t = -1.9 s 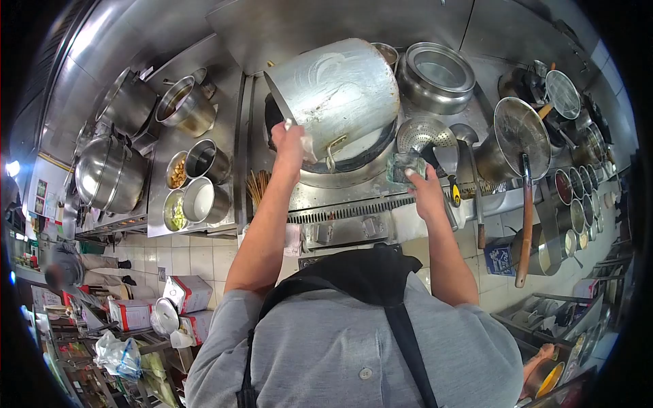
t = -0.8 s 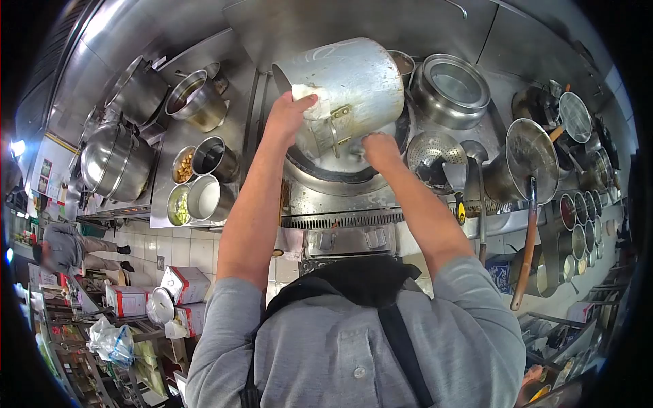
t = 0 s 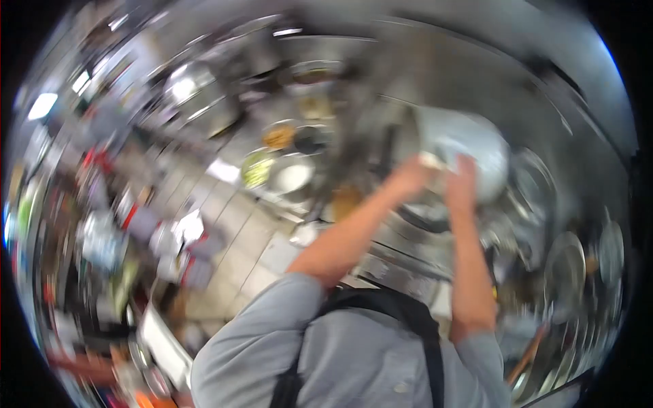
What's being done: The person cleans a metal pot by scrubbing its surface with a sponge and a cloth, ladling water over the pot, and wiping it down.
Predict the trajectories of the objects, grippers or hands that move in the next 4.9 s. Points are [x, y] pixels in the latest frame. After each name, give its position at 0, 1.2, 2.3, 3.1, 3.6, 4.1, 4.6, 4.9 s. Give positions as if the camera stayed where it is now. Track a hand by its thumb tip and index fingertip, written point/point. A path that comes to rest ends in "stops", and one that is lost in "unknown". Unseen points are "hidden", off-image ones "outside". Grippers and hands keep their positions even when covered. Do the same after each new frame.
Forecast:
large aluminum stockpot: [456, 153] [468, 159] [470, 162] [467, 157] [467, 154] stops
white cloth: [432, 163] [438, 172] [443, 186] [440, 171] [442, 167] [445, 174] [444, 176] [444, 186]
green scouring sponge: hidden [477, 145] [494, 123] [512, 163] [483, 167] [510, 156] [481, 147] [505, 135]
left hand: [436, 173]/[436, 174] [443, 173]/[443, 164] [447, 186]/[447, 176] [444, 172]/[444, 162] [445, 168]/[445, 160] [448, 175]/[449, 166] [448, 177]/[451, 171] [448, 184]/[450, 177]
right hand: [452, 172]/[460, 155] [478, 155]/[478, 151] [500, 137]/[498, 131] [502, 172]/[510, 169] [481, 173]/[487, 171] [505, 164]/[506, 163] [483, 155]/[485, 147] [498, 147]/[500, 141]

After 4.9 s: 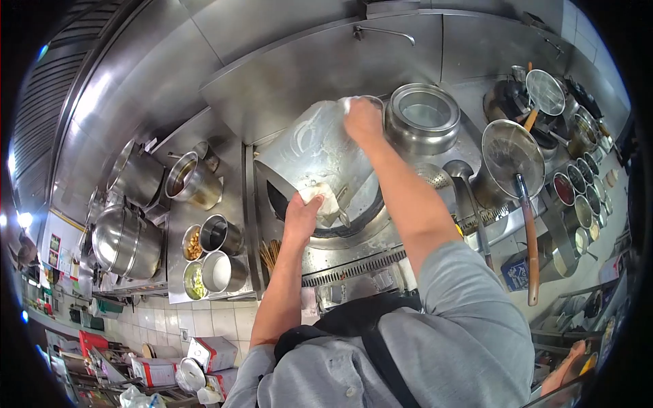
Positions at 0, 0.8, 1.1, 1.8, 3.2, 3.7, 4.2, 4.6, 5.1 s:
large aluminum stockpot: [315, 157] [314, 165] [318, 167] [316, 166] [314, 169] [312, 173] [314, 170] [314, 168] [315, 164]
white cloth: [320, 199] [299, 193] [293, 192] [286, 197] [286, 197] [281, 198] [284, 198] [283, 199] [282, 203]
green scouring sponge: [347, 105] [307, 123] [339, 125] [308, 129] [341, 130] [339, 137] [293, 166] [292, 162] [278, 173]
left hand: [320, 195]/[320, 187] [300, 193]/[299, 184] [293, 192]/[293, 183] [285, 198]/[288, 193] [284, 198]/[284, 192] [284, 200]/[287, 195] [288, 199]/[291, 194] stops
right hand: [348, 120]/[347, 114] [311, 133]/[309, 128] [337, 135]/[337, 126] [308, 141]/[308, 130] [329, 148]/[332, 135] [336, 149]/[339, 141] [297, 172]/[297, 161] [295, 168]/[296, 158] [287, 174]/[289, 164]

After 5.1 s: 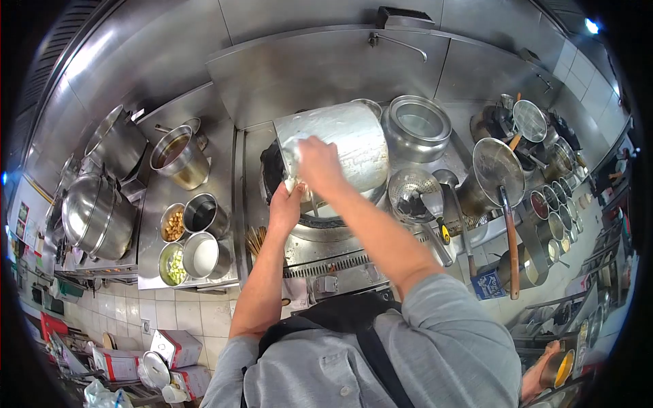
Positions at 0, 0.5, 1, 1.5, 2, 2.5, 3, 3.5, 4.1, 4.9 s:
white cloth: [292, 184] [300, 187] [281, 165] [278, 162] [286, 163] stops
green scouring sponge: [294, 151] [306, 119] [287, 143] [268, 135] [298, 137] [370, 119] [344, 127] [327, 142] [351, 108] [336, 129]
left hand: [302, 184]/[302, 180] [302, 187]/[302, 183] [286, 166]/[288, 164] [283, 165]/[286, 159] [289, 163]/[291, 162] [296, 159]/[299, 158] stops
right hand: [304, 153]/[306, 145] [311, 127]/[313, 120] [298, 153]/[290, 143] [283, 143]/[274, 136] [307, 147]/[304, 136] [366, 131]/[372, 125] [346, 132]/[349, 124] [334, 149]/[339, 138] [352, 115]/[353, 112] [346, 139]/[335, 129]

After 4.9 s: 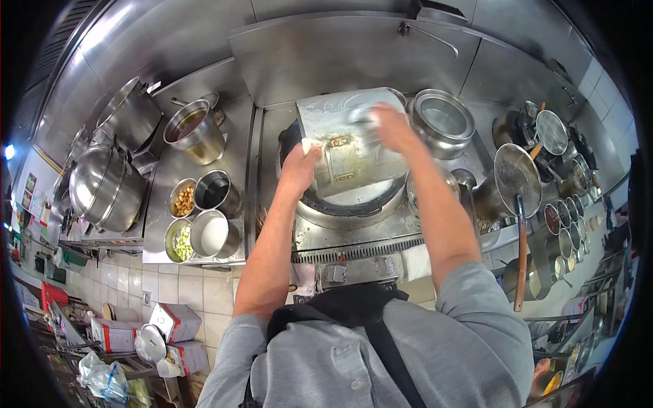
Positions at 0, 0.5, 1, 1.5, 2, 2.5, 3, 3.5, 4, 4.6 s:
white cloth: [310, 146] [310, 156] [309, 158] [305, 155] [306, 157] [304, 159] [300, 155] [299, 155] [300, 158] [303, 145]
green scouring sponge: [362, 116] [374, 113] [352, 113] [314, 123] [308, 119] [298, 138] [340, 114] [319, 129] [305, 107] [366, 116]
left hand: [317, 149]/[319, 146] [316, 157]/[315, 156] [314, 160]/[314, 158] [311, 157]/[311, 155] [311, 157]/[312, 153] [309, 160]/[310, 158] [304, 156]/[304, 157] [305, 157]/[305, 156] [308, 161]/[308, 159] [312, 146]/[312, 145]
right hand: [372, 128]/[361, 117] [381, 123]/[368, 113] [360, 122]/[350, 117] [326, 125]/[315, 121] [324, 125]/[309, 124] [315, 139]/[303, 141] [347, 118]/[334, 120] [332, 135]/[318, 134] [322, 114]/[313, 105] [370, 125]/[372, 114]

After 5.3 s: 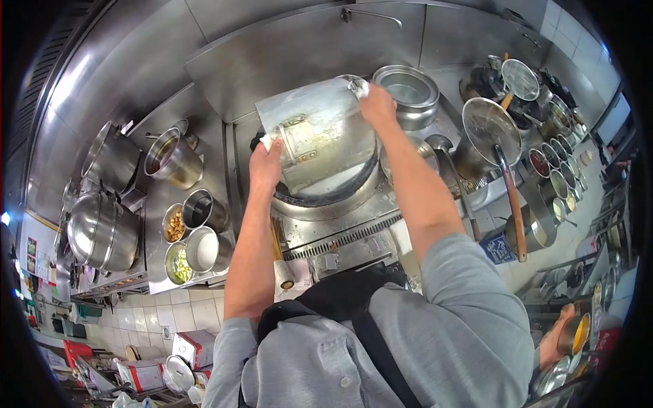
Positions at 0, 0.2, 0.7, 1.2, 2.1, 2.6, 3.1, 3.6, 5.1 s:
large aluminum stockpot: [317, 133] [317, 132] [316, 133] [316, 133] [316, 133] [313, 132] [319, 127] [311, 132] [286, 134]
white cloth: [270, 141] [271, 143] [248, 244] [264, 273] [296, 238] [271, 168] [273, 142] [267, 99] [259, 82]
green scouring sponge: [358, 89] [390, 141] [438, 197] [421, 168] [410, 168] stops
steel ladle with wooden handle: [456, 176] [456, 176] [456, 176] [456, 176] [454, 168] [458, 144] [433, 148] [402, 160] [395, 160]
left hand: [278, 141]/[277, 141] [279, 144]/[278, 145] [235, 245]/[245, 233] [238, 267]/[256, 258] [275, 241]/[288, 227] [263, 160]/[265, 157] [282, 140]/[286, 136] [275, 98]/[280, 98] [265, 79]/[266, 85]
right hand: [363, 96]/[365, 92] [396, 141]/[395, 138] [444, 199]/[445, 195] [423, 168]/[425, 164] [461, 193]/[463, 186] [462, 166]/[461, 159] [450, 189]/[441, 178] [410, 186]/[407, 182] [406, 169]/[396, 168]

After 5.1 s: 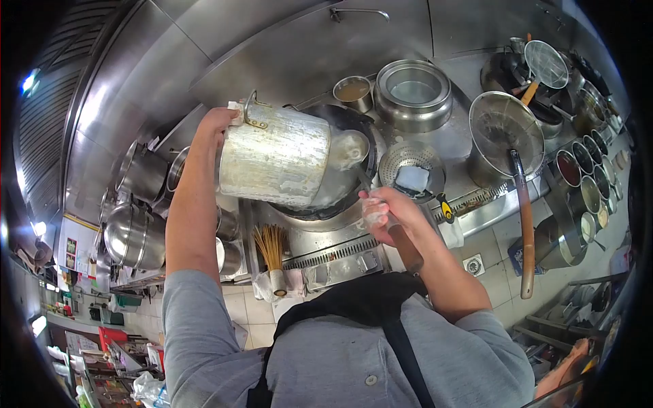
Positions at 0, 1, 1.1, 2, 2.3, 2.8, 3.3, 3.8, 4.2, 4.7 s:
large aluminum stockpot: [272, 155] [290, 145] [290, 142] [302, 144] [303, 146] [311, 147] [307, 145] stops
white cloth: [235, 112] [243, 109] [252, 100] [245, 117] [245, 123] [246, 134] [253, 138] [265, 161] [261, 163] [258, 156]
steel ladle with wooden handle: [364, 184] [404, 166] [404, 165] [401, 173] [393, 160] [343, 137] [300, 130] [253, 144] [231, 150] [236, 155]
left hand: [239, 109]/[243, 113] [247, 108]/[250, 109] [254, 99]/[257, 100] [249, 116]/[255, 113] [249, 122]/[254, 118] [250, 133]/[255, 131] [250, 139]/[251, 141] [260, 162]/[257, 166] [258, 167]/[252, 171] [255, 160]/[249, 163]
right hand: [371, 195]/[362, 194] [413, 179]/[400, 177] [415, 179]/[401, 177] [422, 184]/[408, 182] [417, 168]/[396, 168] [379, 140]/[362, 139] [322, 142]/[318, 140] [279, 142]/[287, 140] [260, 147]/[268, 148] [268, 160]/[272, 159]

